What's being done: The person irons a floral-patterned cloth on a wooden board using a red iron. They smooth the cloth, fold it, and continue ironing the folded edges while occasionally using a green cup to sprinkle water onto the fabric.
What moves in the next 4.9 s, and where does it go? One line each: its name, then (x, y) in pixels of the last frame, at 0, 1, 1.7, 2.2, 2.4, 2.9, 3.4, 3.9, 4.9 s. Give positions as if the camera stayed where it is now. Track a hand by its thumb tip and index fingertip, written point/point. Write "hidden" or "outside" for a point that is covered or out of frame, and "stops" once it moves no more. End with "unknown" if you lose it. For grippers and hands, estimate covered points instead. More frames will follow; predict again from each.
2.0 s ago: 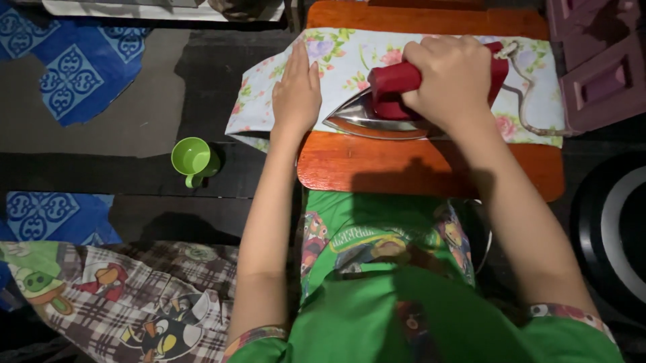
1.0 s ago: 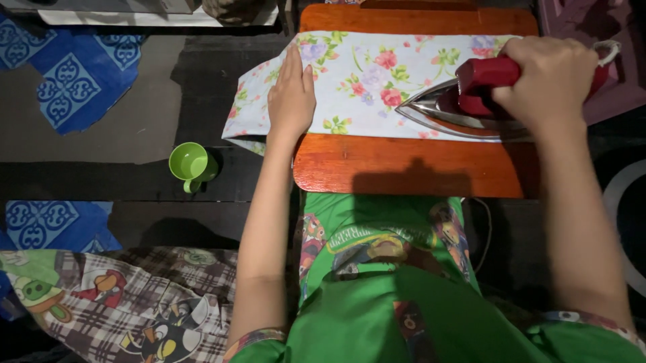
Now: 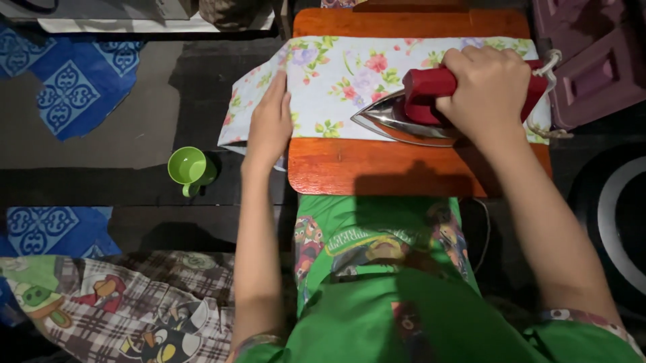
red clothes iron: (439, 104) (456, 86) (524, 59) (533, 69) (537, 73) (433, 85) (454, 99) (451, 90) (517, 97)
left hand: (288, 97)/(284, 71) (260, 120)/(258, 80) (236, 122)/(228, 89) (221, 124)/(216, 95) (216, 127)/(210, 94) (266, 92)/(266, 68) (351, 88)/(350, 59) stops
right hand: (450, 93)/(460, 77) (464, 70)/(483, 48) (556, 33)/(585, 9) unknown

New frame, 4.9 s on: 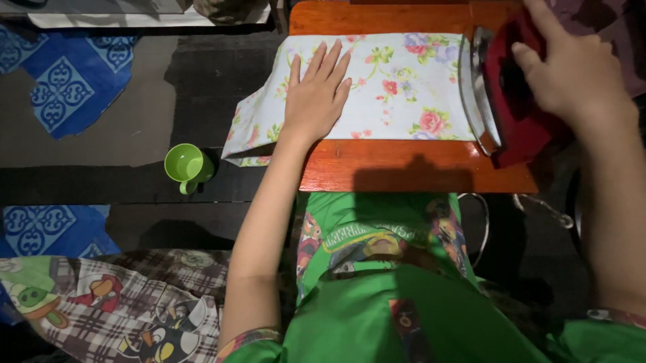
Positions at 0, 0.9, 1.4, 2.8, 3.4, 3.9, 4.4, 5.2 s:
red clothes iron: (520, 91) (551, 97) (571, 107) (422, 78) (419, 63) hidden hidden (497, 61)
left hand: (349, 82)/(349, 53) (349, 81)/(349, 52) (349, 82)/(349, 54) (317, 77)/(307, 47) stops
right hand: (519, 47)/outside (555, 49)/(575, 1) (582, 67)/(601, 14) (421, 60)/(413, 14) (432, 40)/(430, 1) unknown

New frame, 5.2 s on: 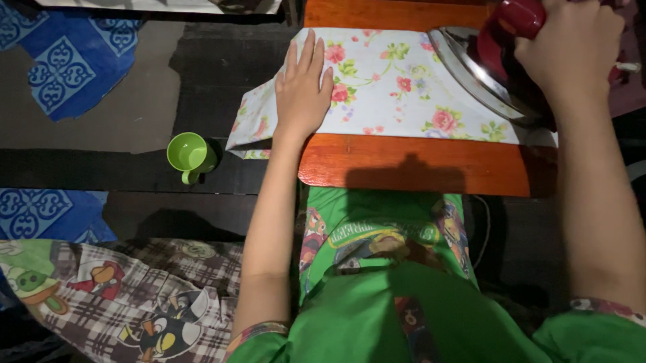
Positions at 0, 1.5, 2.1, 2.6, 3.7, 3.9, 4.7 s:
red clothes iron: (510, 66) (425, 99) (416, 98) (421, 99) (536, 97) (553, 96) (578, 96)
left hand: (330, 70)/(321, 39) (327, 68)/(320, 39) (318, 65)/(319, 40) stops
right hand: (527, 35)/(545, 24) (425, 84)/(442, 65) (423, 88)/(429, 65) (425, 91)/(436, 65) (558, 83)/(576, 70) (579, 79)/(591, 66) (594, 69)/(622, 45)

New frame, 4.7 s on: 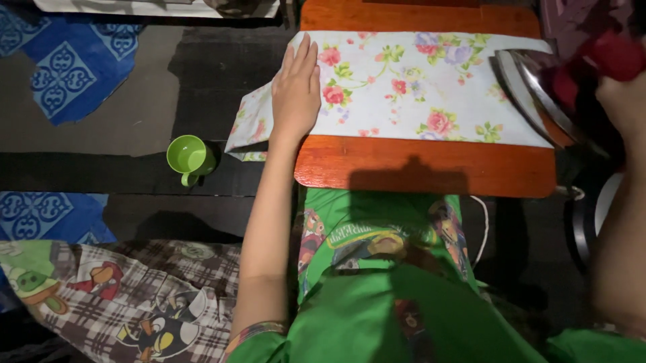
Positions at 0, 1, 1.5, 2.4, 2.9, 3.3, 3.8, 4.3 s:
red clothes iron: (575, 96) hidden hidden (508, 68) (529, 74) (537, 76) stops

